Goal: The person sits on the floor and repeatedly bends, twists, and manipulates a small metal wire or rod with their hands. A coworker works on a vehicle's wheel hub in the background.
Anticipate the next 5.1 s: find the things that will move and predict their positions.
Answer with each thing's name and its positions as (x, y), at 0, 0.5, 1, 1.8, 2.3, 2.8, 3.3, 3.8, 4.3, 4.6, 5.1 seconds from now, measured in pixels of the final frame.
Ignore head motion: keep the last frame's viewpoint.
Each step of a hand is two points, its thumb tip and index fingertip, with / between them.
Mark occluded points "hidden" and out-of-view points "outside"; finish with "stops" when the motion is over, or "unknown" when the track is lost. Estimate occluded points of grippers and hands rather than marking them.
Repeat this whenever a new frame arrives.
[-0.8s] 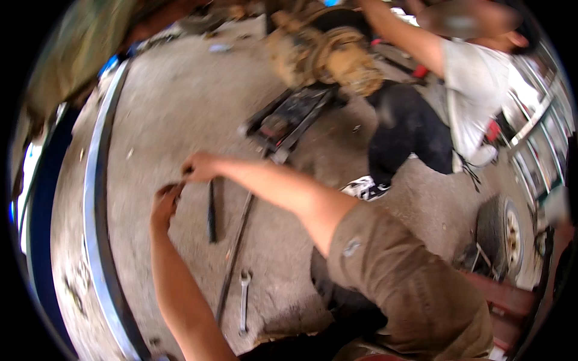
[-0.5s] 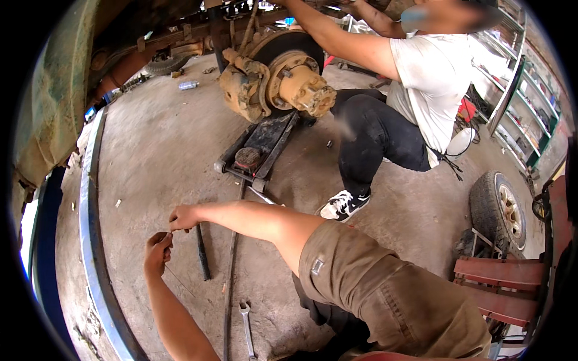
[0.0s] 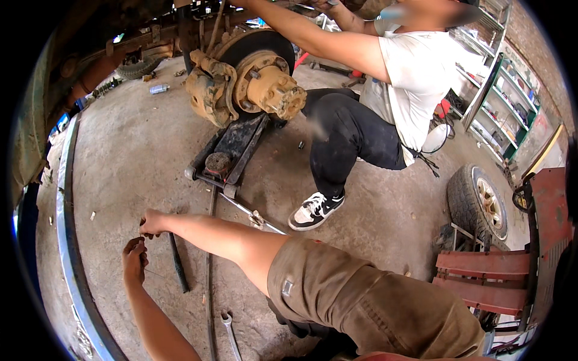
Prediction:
thin bent metal wire: (142, 242) (137, 234) (136, 231) (137, 225) (142, 224) (142, 227) (143, 233) (140, 228) (137, 223) stops
left hand: (141, 241)/(143, 238) (132, 225)/(135, 223) (131, 226)/(133, 222) (138, 222)/(138, 220) (144, 222)/(144, 221) (145, 223)/(145, 224) (145, 229)/(145, 230) (142, 225)/(145, 223) (138, 223)/(140, 222) (138, 219)/(140, 218) (134, 218)/(137, 217)
right hand: (140, 232)/(142, 234) (129, 215)/(130, 213) (127, 213)/(127, 213) (132, 213)/(128, 210) (137, 210)/(134, 211) (138, 212)/(138, 213) (136, 220)/(137, 219) (137, 216)/(135, 215) (135, 208)/(135, 213) stops

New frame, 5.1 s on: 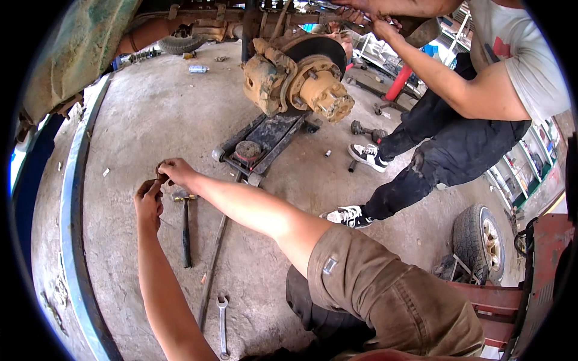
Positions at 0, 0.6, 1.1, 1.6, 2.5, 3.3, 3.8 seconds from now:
thin bent metal wire: (157, 184) (159, 187) (164, 189) (165, 187) (162, 194) (182, 180) (183, 177)
left hand: (157, 181)/(160, 181) (157, 182)/(161, 182) (164, 186)/(168, 187) (164, 192)/(166, 192) (165, 196)/(169, 196) (179, 181)/(184, 181) (186, 174)/(191, 174)
right hand: (160, 168)/(157, 174) (160, 171)/(159, 176) (166, 175)/(165, 179) (167, 176)/(168, 176) (170, 185)/(171, 183) (184, 167)/(183, 171) (190, 164)/(190, 165)

